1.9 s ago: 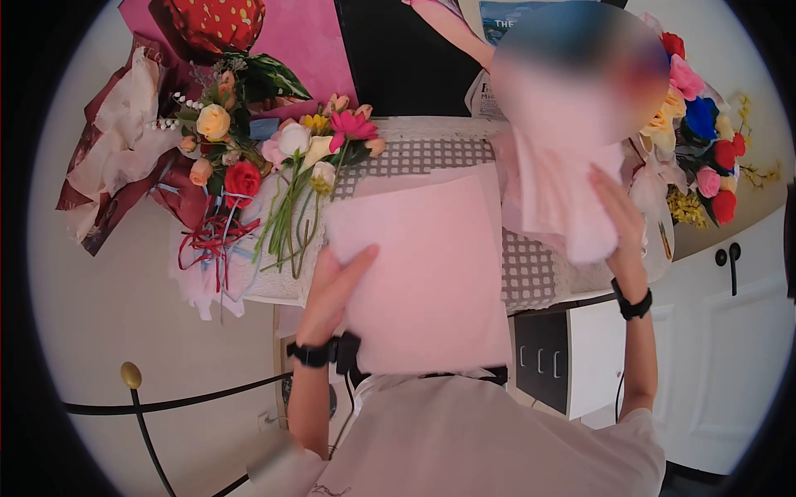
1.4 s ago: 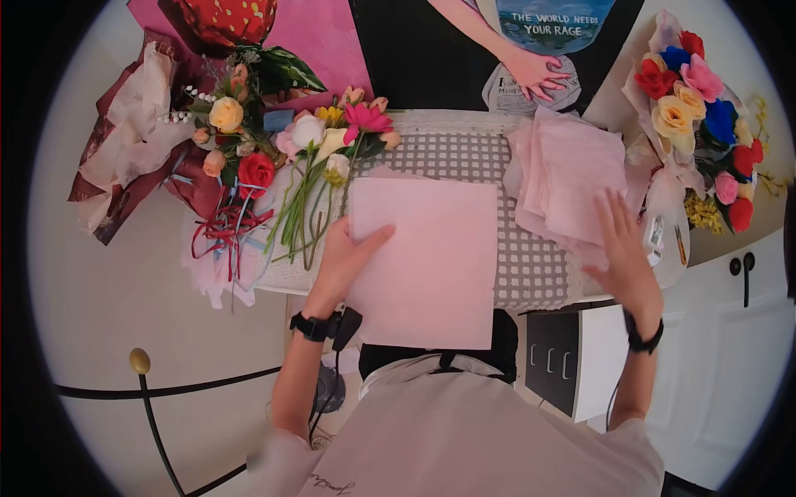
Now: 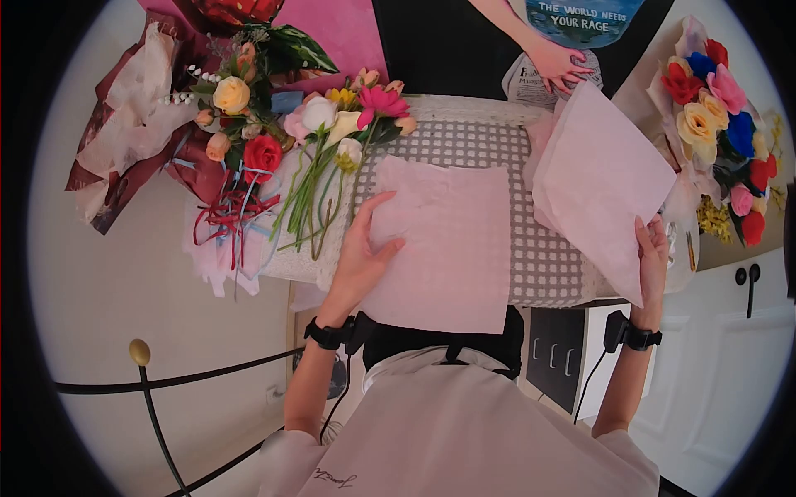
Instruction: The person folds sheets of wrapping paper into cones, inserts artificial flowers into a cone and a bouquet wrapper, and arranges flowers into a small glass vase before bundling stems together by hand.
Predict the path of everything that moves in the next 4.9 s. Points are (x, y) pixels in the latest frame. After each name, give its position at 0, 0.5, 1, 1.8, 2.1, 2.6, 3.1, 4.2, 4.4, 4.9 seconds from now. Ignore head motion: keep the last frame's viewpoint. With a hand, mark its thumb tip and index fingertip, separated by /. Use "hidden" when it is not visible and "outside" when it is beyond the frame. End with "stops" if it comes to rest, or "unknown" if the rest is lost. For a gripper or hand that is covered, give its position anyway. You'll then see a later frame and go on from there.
pink wrapping paper sheet: (601, 186) (652, 195) (613, 225) (455, 245) (437, 242) (454, 239) (460, 233) (465, 239) stops
pink wrapping paper sheet: (438, 246) (537, 192) (559, 139) (576, 167) stops
left hand: (402, 244)/(394, 196) (497, 160)/(508, 131) (572, 143)/(573, 107) (407, 311)/(430, 281) (380, 299)/(400, 278) (381, 284)/(393, 265) (375, 276)/(372, 268) (379, 279)/(370, 279) (375, 280)/(364, 278) (376, 286)/(367, 282)
right hand: (641, 218)/(639, 210) (665, 238)/(662, 221) (652, 257)/(653, 242) (522, 264)/(538, 228) (524, 273)/(517, 241) (505, 290)/(499, 280) (524, 273)/(533, 272) (519, 269)/(530, 277) (519, 274)/(533, 282) (500, 277)/(508, 270)

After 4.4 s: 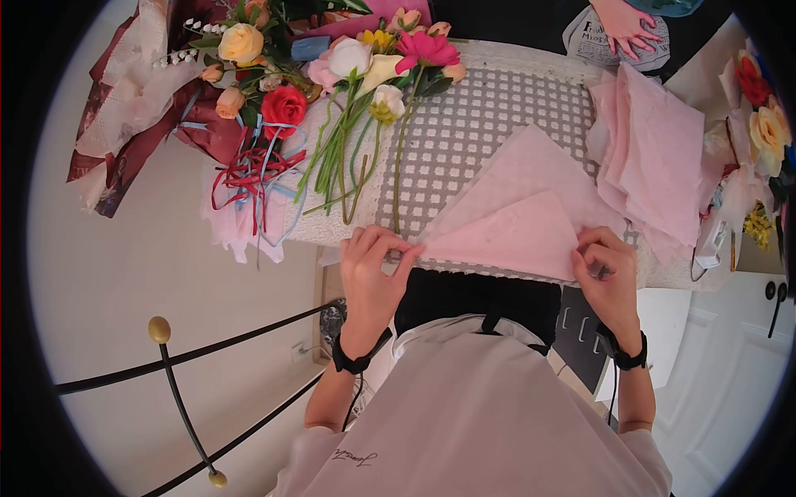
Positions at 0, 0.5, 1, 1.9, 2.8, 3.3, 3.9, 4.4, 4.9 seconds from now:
left hand: (416, 252)/(404, 249) (418, 259)/(407, 254) (413, 251)/(409, 242) (426, 259)/(417, 247) (429, 270)/(454, 244) (428, 269)/(433, 250) (418, 246)/(417, 240) (414, 238)/(405, 238) (407, 233)/(407, 219)
right hand: (578, 256)/(592, 268) (560, 261)/(568, 252) (548, 257)/(548, 245) (551, 243)/(550, 242) (534, 277)/(513, 229) (567, 283)/(532, 242) (569, 210)/(562, 202) (558, 186)/(554, 195) (560, 188)/(560, 195)

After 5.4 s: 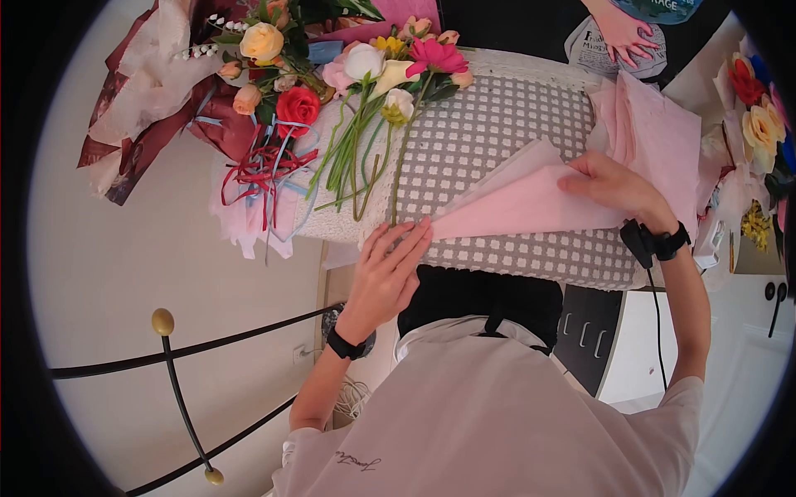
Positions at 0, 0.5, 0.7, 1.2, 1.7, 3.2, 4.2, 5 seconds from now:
pink wrapping paper sheet: (529, 199) (547, 189) (551, 193) (586, 173) (518, 183) (582, 238) (545, 281) (539, 315)
left hand: (411, 268)/(430, 232) (421, 265)/(434, 231) (433, 262)/(439, 227) (494, 228)/(493, 212) (518, 288)/(513, 227) (540, 301)/(539, 263) (518, 291)/(504, 266) (524, 324)/(526, 291)
right hand: (563, 186)/(566, 188) (506, 241)/(489, 206) (513, 241)/(496, 206) (553, 274)/(556, 256) (577, 279)/(592, 229) (544, 308)/(566, 284) (560, 353)/(551, 334) (548, 365)/(541, 353)

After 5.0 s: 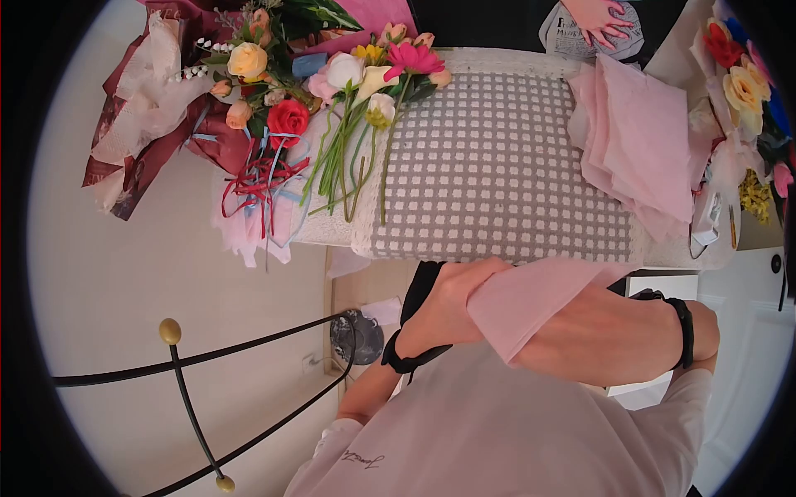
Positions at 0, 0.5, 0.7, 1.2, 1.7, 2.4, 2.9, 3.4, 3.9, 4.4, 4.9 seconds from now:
pink wrapping paper sheet: (525, 298) (520, 296) (517, 299) (473, 270) (472, 320) (493, 318) (471, 301) (453, 335) (495, 329) (464, 308) (512, 277)
left hand: (514, 310)/(513, 276) (515, 293)/(507, 265) (510, 290)/(503, 263) (472, 264)/(450, 246) (474, 269)/(432, 263) (453, 253)/(413, 257) (438, 246)/(408, 248) (438, 241)/(404, 251) (445, 239)/(419, 248) (450, 245)/(423, 245) (468, 255)/(454, 245)
right hand: (536, 347)/(526, 335) (542, 337)/(546, 321) (544, 335)/(543, 317) (538, 387)/(526, 355) (493, 379)/(492, 354) (488, 423)/(479, 359) (464, 427)/(475, 385) (474, 433)/(467, 382) (482, 425)/(460, 363) (532, 417)/(504, 381) (546, 310)/(514, 292)

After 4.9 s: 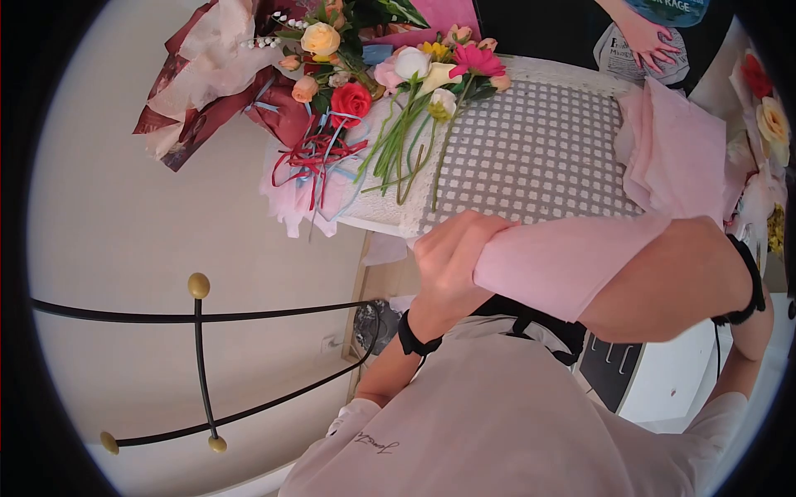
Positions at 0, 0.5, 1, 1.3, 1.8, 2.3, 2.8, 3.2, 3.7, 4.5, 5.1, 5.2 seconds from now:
pink wrapping paper sheet: (553, 263) (535, 261) (522, 220) (427, 197) (494, 217) (549, 246) (544, 269) (546, 277) (566, 258) (573, 247) (566, 276) (568, 279)
left hand: (515, 241)/(504, 227) (521, 256)/(511, 237) (519, 267)/(504, 243) (513, 256)/(503, 236) (525, 294)/(519, 251) (534, 341)/(555, 288) (546, 336)/(558, 306) (552, 324)/(567, 270) (566, 282)/(556, 232) (559, 267)/(554, 229) (572, 273)/(579, 243) (575, 274)/(575, 250)
right hand: (581, 299)/(554, 277) (570, 310)/(532, 293) (565, 308)/(514, 299) (498, 299)/(516, 226) (529, 316)/(551, 248) (551, 298)/(565, 279) (578, 309)/(579, 269) (583, 289)/(576, 260) (596, 260)/(602, 246) (596, 250)/(604, 243) (602, 276)/(599, 252) (600, 276)/(598, 251)

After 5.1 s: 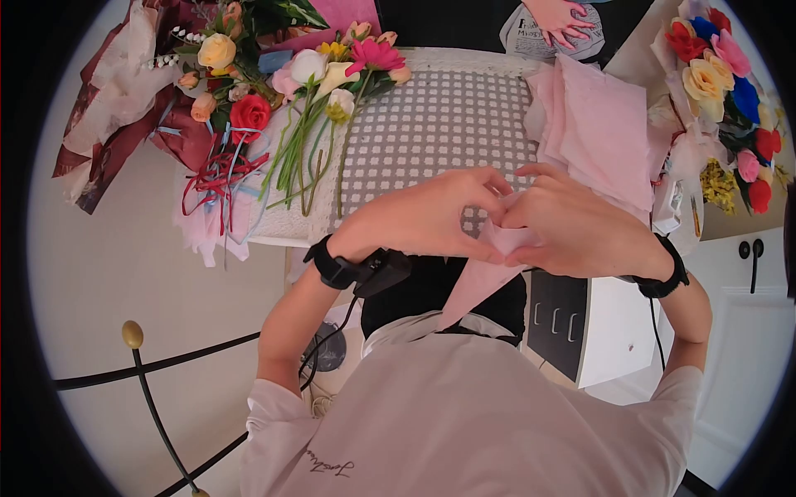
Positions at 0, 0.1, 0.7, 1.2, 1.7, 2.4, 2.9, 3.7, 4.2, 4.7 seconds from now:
pink wrapping paper sheet: (488, 263) (490, 266) (487, 210) (493, 215) (501, 237) (517, 253) (516, 257) (462, 218) stops
left hand: (494, 259)/(496, 227) (497, 260)/(493, 235) (473, 231)/(476, 224) (491, 252)/(495, 236) (500, 270)/(503, 251) (515, 287)/(521, 268) (512, 281)/(520, 263) (444, 210)/(447, 200) (431, 206)/(437, 195) (432, 209)/(434, 195)
right hand: (527, 257)/(519, 233) (525, 257)/(518, 232) (520, 216)/(501, 161) (503, 267)/(521, 208) (530, 265)/(555, 224) (527, 275)/(542, 268) (526, 274)/(539, 268) (681, 254)/(682, 251) (673, 261)/(666, 257) (671, 264)/(669, 258)

